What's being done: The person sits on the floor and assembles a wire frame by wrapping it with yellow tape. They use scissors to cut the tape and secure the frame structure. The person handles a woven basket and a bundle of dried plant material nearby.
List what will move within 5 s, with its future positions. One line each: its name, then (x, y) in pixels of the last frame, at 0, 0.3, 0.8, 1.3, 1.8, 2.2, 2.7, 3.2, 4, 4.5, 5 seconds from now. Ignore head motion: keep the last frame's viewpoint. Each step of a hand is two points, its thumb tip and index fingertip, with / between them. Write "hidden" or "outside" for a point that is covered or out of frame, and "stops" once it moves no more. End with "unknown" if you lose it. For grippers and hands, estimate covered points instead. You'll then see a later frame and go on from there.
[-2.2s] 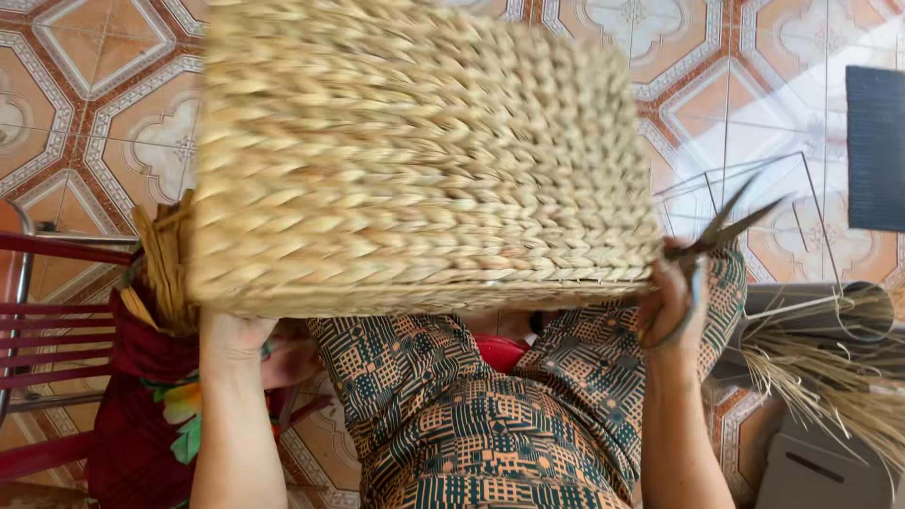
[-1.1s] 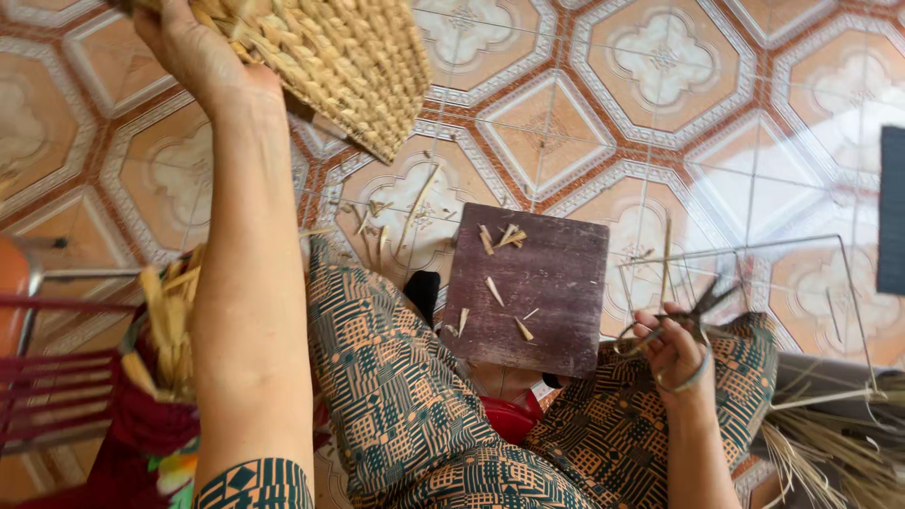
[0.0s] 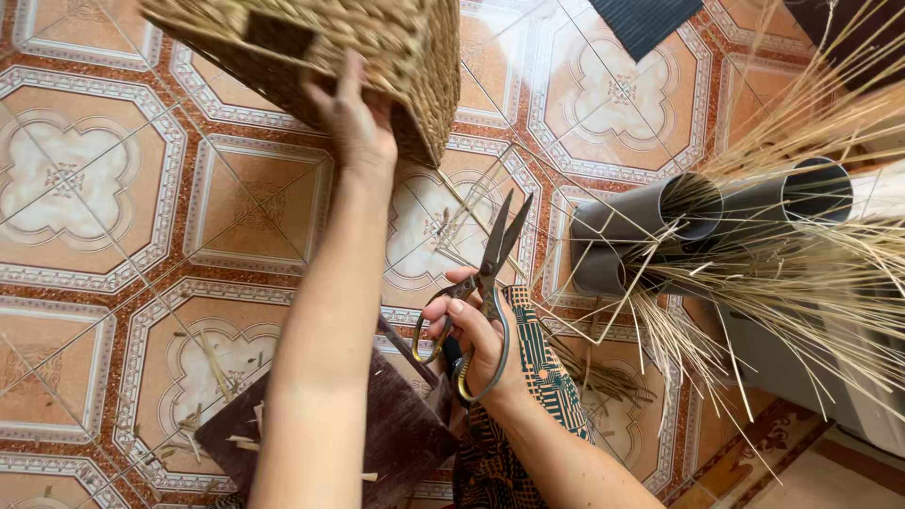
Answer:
woven basket: (339, 57) (403, 72) (413, 166) stops
metal scissors: (484, 283) (497, 274) (511, 282) (515, 356) (666, 350) (615, 382) (631, 507) (649, 481) (609, 434) (674, 437) outside
rectangular wire frame: (481, 226) (481, 226) (505, 224) (456, 250) (248, 393) (340, 506) outside outside (320, 501) (281, 452) (297, 471)
left hand: (352, 57)/(316, 47) (404, 52)/(363, 49) (499, 239)/(501, 240) (407, 283)/(431, 280) outside outside outside outside outside outside unknown
right hand: (458, 302)/(453, 275) (470, 297)/(462, 274) (485, 300)/(478, 272) (499, 383)/(481, 342) (647, 356)/(644, 311) (583, 398)/(578, 356) (569, 508)/(579, 490) (612, 498)/(594, 449) (575, 448)/(580, 412) (635, 448)/(645, 421) outside/(596, 503)

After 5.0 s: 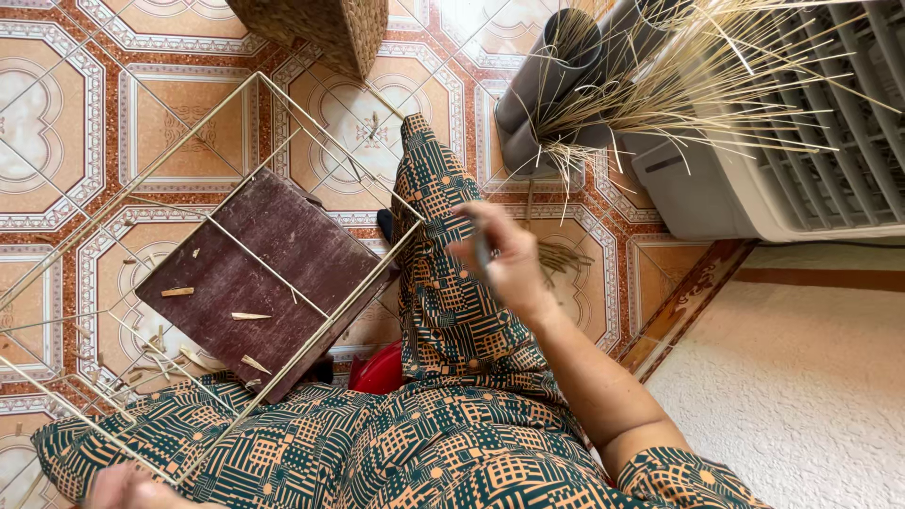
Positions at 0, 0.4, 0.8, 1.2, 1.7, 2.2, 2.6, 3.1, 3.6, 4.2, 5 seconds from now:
woven basket: (318, 24) (318, 24) (318, 24) (318, 24) (318, 24) (318, 24) (318, 24) outside outside (419, 56) (419, 56)
metal scissors: (481, 247) (227, 402) (164, 481) outside outside (219, 400) (231, 354) (262, 364) (266, 345) (305, 254) outside
right hand: (451, 246)/(456, 209) (325, 409)/(265, 365) (333, 455)/(259, 430) (357, 364)/(314, 344) (310, 441)/(276, 428) (312, 391)/(285, 364) outside outside outside (484, 134)/(459, 124) (449, 59)/outside

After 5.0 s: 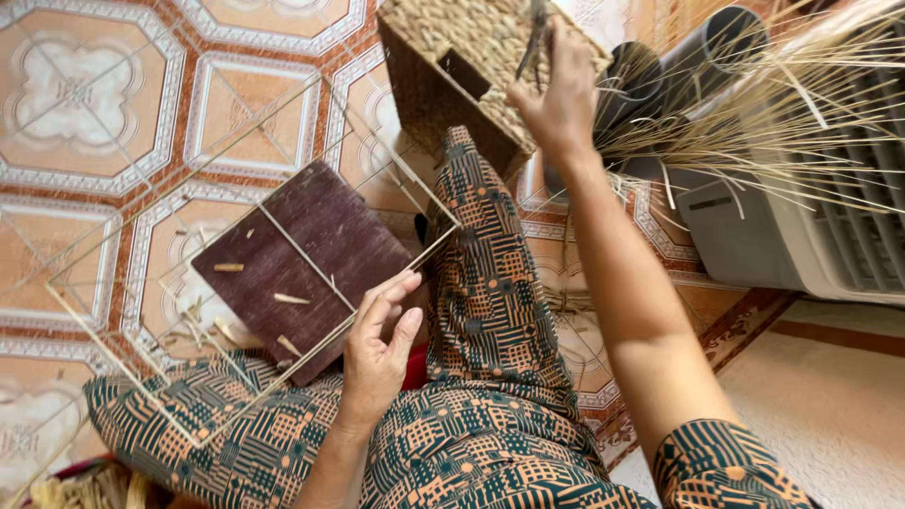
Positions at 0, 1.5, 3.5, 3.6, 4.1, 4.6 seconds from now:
metal scissors: (537, 35) hidden (503, 90) stops
roll of yellow tape: hidden hidden hidden outside (309, 388) (291, 428)
left hand: (414, 311)/(409, 277) outside outside outside outside/(161, 480) outside/(188, 487)

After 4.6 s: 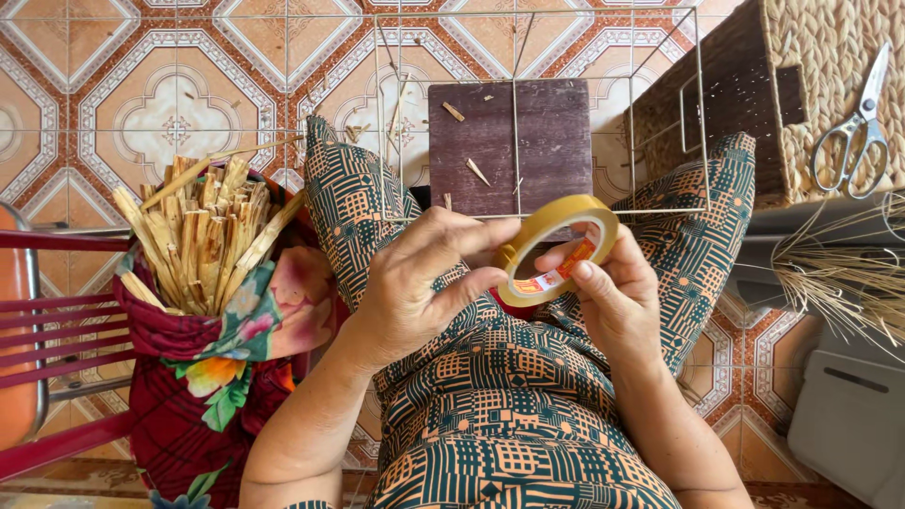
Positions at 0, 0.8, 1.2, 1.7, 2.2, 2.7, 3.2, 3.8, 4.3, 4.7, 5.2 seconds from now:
rectangular wire frame: (534, 116) (534, 116) (534, 116) (534, 116) (534, 116) (534, 116) (534, 116) (518, 123) stops
roll of yellow tape: (556, 250) (559, 261) (518, 264) (482, 295) (467, 240) (490, 225) (781, 209) (762, 194) (753, 193) (742, 193) (740, 191)
left hand: (504, 279)/(505, 225) (502, 271)/(491, 264) (474, 244)/(458, 241) (417, 275)/(400, 250) (364, 218)/(348, 216) (381, 218)/(393, 205) (378, 220)/(389, 217) (374, 223)/(375, 213) (409, 219)/(408, 209) (504, 216)/(496, 212) (670, 210)/(666, 207)
right hand: (583, 263)/(577, 219) (585, 267)/(579, 226) (554, 293)/(539, 234) (503, 340)/(504, 308) (470, 256)/(484, 252) (490, 224)/(493, 238) (750, 231)/(767, 216) (724, 210)/(738, 207) (720, 218)/(730, 209) (714, 209)/(723, 204) (709, 208)/(717, 198)

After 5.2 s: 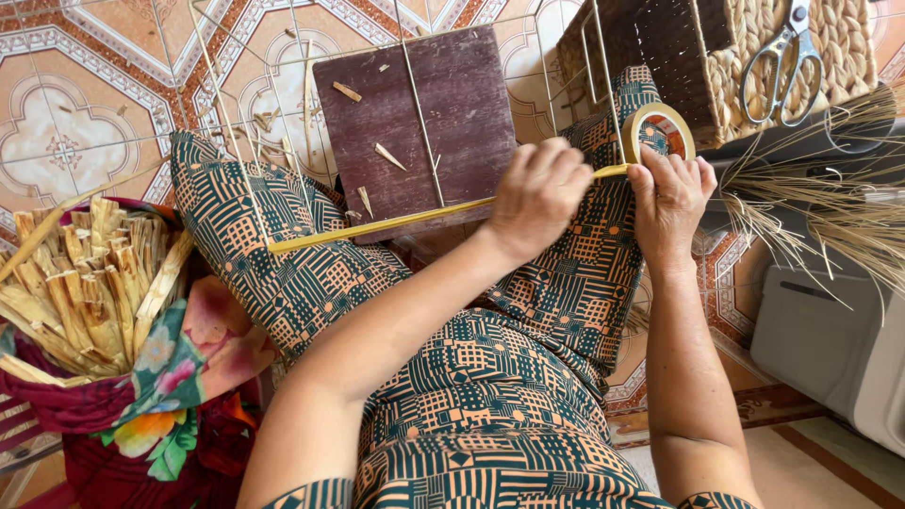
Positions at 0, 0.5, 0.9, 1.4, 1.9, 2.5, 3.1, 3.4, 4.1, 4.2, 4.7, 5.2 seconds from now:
rectangular wire frame: (413, 106) (418, 102) (416, 102) (410, 97) (409, 106) (387, 199) (401, 263) (399, 249) (447, 219) (447, 219) (444, 212) (453, 192)
roll of yellow tape: (659, 140) (659, 136) (656, 132) (689, 162) (705, 145) (601, 242) (490, 387) (489, 443) (720, 310) (711, 301) (625, 281) (630, 277)
left hand: (586, 177)/(582, 173) (525, 201)/(507, 191) (336, 246)/(329, 200) (611, 171)/(606, 168) (621, 182)/(595, 180) (526, 348)/(477, 342) (332, 396)/(333, 389) (327, 372)/(322, 351) (320, 354)/(309, 345) (319, 355)/(306, 338) (471, 348)/(460, 339) (583, 334)/(554, 311)
right hand: (629, 163)/(637, 150) (634, 165)/(640, 168) (630, 162)/(640, 172) (656, 194)/(682, 190) (658, 173)/(698, 174) (595, 329)/(612, 272) (506, 450)/(493, 396) outside/(533, 457) (701, 332)/(734, 314) (688, 322)/(720, 303) (630, 296)/(644, 275) (644, 292)/(654, 276)

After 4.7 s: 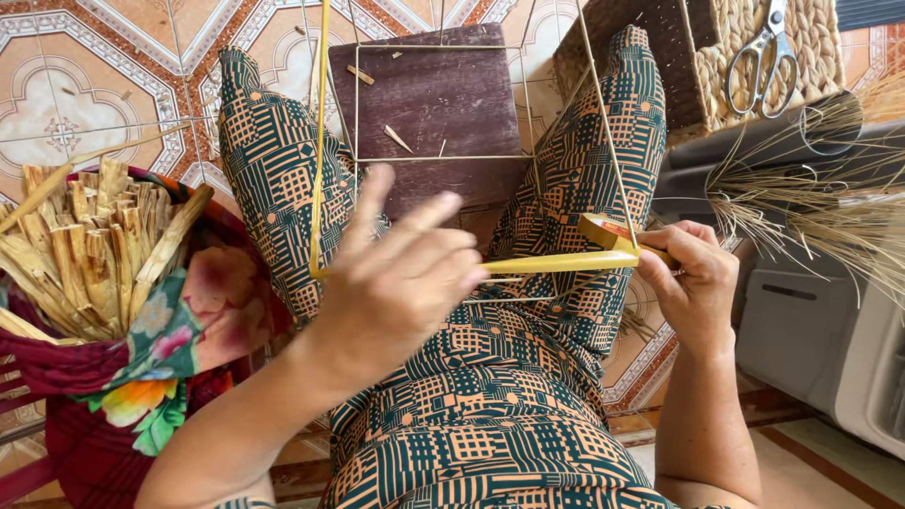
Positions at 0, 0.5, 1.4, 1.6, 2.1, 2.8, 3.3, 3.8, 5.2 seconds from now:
rectangular wire frame: (460, 141) (466, 131) (460, 114) (456, 153) (411, 146) (428, 41) (422, 46) (437, 44) (434, 46)
roll of yellow tape: (622, 240) (627, 239) (635, 244) (591, 267) (484, 230) (365, 197) (725, 92) (731, 70) (679, 70)
left hand: (480, 274)/(469, 266) (585, 272)/(558, 252) (637, 284)/(606, 274) (582, 362)/(536, 345) (389, 259)/(350, 253) (268, 167)/(261, 144) (258, 160)/(252, 149) (253, 143)/(252, 143) (656, 86)/(633, 84)
right hand: (627, 254)/(640, 234) (639, 252)/(649, 238) (651, 263)/(654, 249) (654, 341)/(629, 267) (502, 276)/(513, 211) (401, 280)/(409, 212) (707, 107)/(730, 96) (692, 74)/(709, 76) (687, 69)/(691, 79)

